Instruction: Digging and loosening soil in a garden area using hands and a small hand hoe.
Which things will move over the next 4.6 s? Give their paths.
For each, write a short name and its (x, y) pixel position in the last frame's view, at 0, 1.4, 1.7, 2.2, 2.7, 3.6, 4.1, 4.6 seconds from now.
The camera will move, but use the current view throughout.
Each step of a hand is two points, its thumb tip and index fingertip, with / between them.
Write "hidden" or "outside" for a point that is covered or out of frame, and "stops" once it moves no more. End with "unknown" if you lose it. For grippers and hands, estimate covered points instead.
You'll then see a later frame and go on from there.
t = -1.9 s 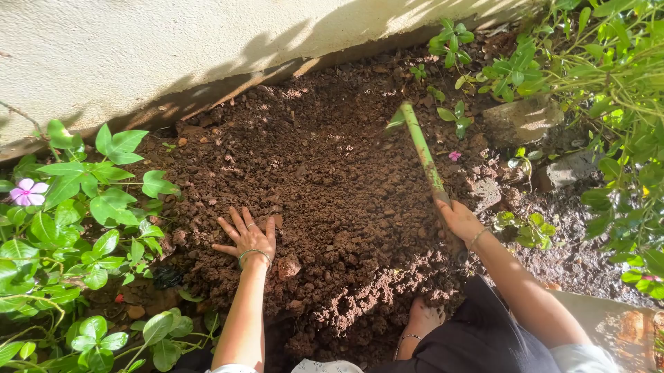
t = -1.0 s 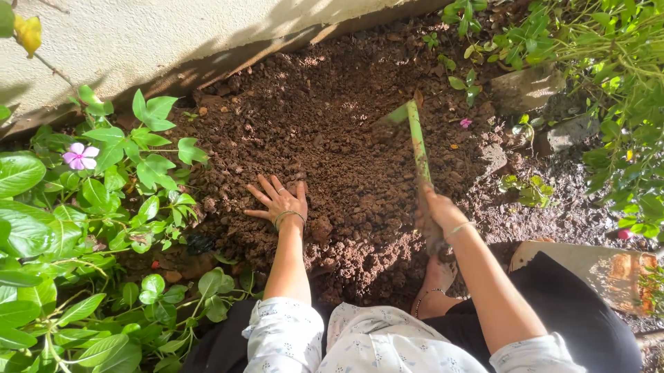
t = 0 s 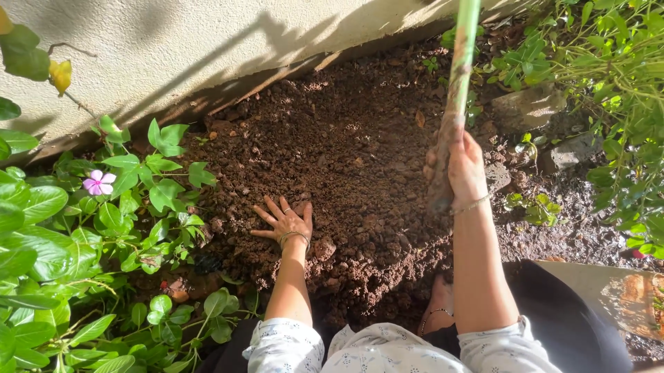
small hand hoe with green handle: (459, 83) (463, 109) (499, 56) (454, 100) (410, 137) (416, 134) (397, 164) (458, 114)
left hand: (310, 205)/(281, 197) (315, 210)/(285, 198) (316, 211)/(286, 199) (315, 213)/(285, 200) (315, 212)/(285, 199) (318, 213)/(286, 200) (321, 214)/(289, 201) (318, 224)/(299, 210)
right hand: (449, 130)/(431, 144) (463, 135)/(444, 145) (438, 120)/(438, 124) (448, 127)/(430, 145) (402, 162)/(393, 177) (416, 154)/(406, 171) (395, 196)/(402, 206) (448, 135)/(443, 137)

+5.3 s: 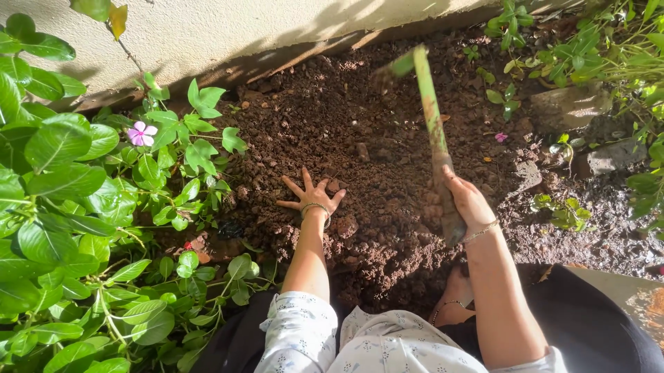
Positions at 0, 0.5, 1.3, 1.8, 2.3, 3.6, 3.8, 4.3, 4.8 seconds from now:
small hand hoe with green handle: (435, 130) (402, 163) (425, 177) (513, 96) (403, 182) (489, 59) (382, 176) (472, 75) (385, 180)
left hand: (346, 193)/(324, 182) (347, 191)/(327, 179) (350, 190)/(331, 178) (349, 191)/(334, 182) (348, 189)/(332, 184) (341, 181)/(320, 177) (338, 175)/(320, 171) (336, 175)/(316, 169) (336, 175)/(314, 168)
right hand: (444, 170)/(434, 184) (406, 206)/(408, 219) (423, 221)/(418, 228) (523, 167)/(480, 182) (418, 206)/(407, 227) (444, 114)/(442, 108) (385, 212)/(379, 230) (451, 144)/(438, 146) (396, 218)/(393, 232)

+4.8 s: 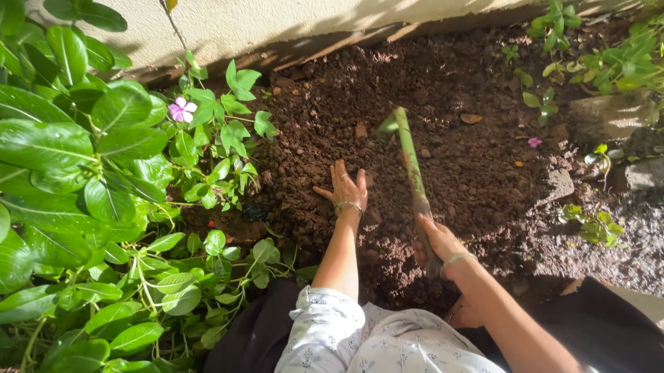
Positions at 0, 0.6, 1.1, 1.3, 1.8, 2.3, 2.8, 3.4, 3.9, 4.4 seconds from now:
small hand hoe with green handle: (414, 176) (505, 95) (459, 199) (553, 122) (438, 207) (524, 70) (462, 106) (406, 186) (516, 85) (493, 157)
left hand: (361, 169)/(339, 160) (360, 167)/(338, 160) (361, 165)/(338, 159) (360, 167)/(338, 160) (360, 166)/(336, 158) (349, 166)/(328, 163) (329, 163)/(311, 161) (331, 164)/(316, 164) (334, 166)/(319, 167) (335, 161)/(319, 162)
right hand: (423, 215)/(417, 229) (460, 176)/(462, 173) (491, 259)/(478, 276) (550, 220)/(524, 226) (444, 258)/(442, 273) (454, 128)/(459, 125) (461, 169)/(451, 177) (409, 250)/(412, 249) (452, 171)/(463, 161) (509, 249)/(497, 248)

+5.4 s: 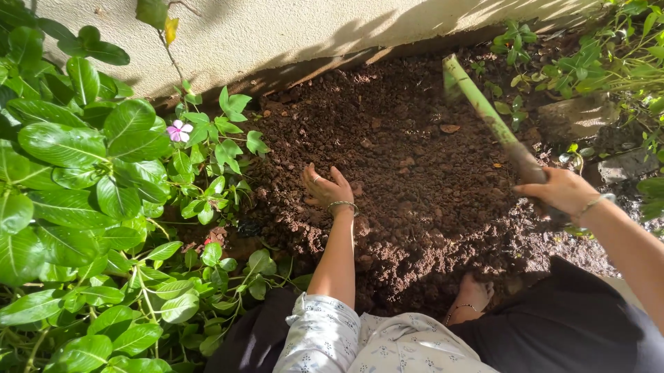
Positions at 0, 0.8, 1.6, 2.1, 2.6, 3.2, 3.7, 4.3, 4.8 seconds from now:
small hand hoe with green handle: (495, 124) (502, 150) stops
left hand: (331, 166)/(311, 165) (388, 226)/(387, 179) (374, 256)/(371, 236) (372, 255)/(361, 211) (383, 192)/(367, 166) (378, 183)/(362, 161) (376, 183)/(363, 162) stops
right hand: (517, 191)/(528, 193) (385, 125)/(389, 111) (339, 160)/(343, 139) (364, 181)/(364, 172) (417, 175)/(411, 166) (368, 159)/(369, 132) (410, 184)/(407, 173) (472, 216)/(453, 213) (414, 151)/(412, 134)

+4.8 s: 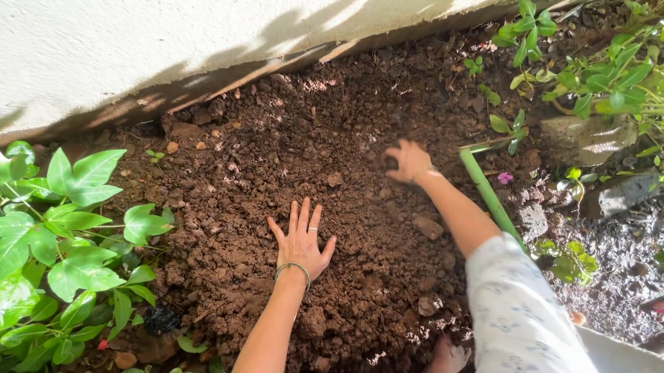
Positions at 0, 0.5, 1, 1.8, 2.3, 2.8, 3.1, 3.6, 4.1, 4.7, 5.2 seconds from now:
left hand: (332, 236)/(318, 205) (333, 235)/(317, 204) (333, 236)/(319, 206) (332, 236)/(318, 206) (333, 236)/(320, 206) (334, 237)/(320, 206) (334, 236)/(320, 205) (335, 235)/(320, 204) (333, 235)/(320, 205) (330, 249)/(320, 230) (330, 283)/(321, 253)
right hand: (389, 179)/(390, 153) (351, 157)/(371, 116) (373, 152)/(377, 132) (360, 156)/(376, 136) (372, 169)/(378, 155) (376, 166)/(373, 145) (370, 158)/(378, 142) (360, 157)/(386, 131) (362, 166)/(383, 145) (351, 228)/(350, 198) (400, 282)/(393, 249)

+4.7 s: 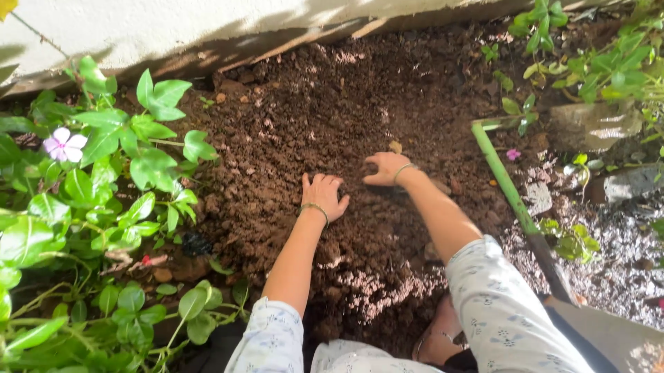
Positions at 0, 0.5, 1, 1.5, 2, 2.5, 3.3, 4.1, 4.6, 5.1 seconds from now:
left hand: (347, 198)/(338, 182) (345, 228)/(338, 203) (350, 241)/(344, 218) (397, 229)/(383, 228) (398, 253)/(402, 226) (400, 245)/(387, 218) outside/(308, 322) (270, 320)/(262, 292) (264, 320)/(257, 298) outside/(268, 320)
right hand: (366, 184)/(366, 159) (410, 228)/(405, 201) (423, 251)/(410, 242) (435, 267)/(419, 237) (436, 250)/(418, 234) (408, 262)/(400, 235) (330, 182)/(327, 154) (282, 103)/(324, 83) (262, 145)/(254, 105) (272, 179)/(278, 154)

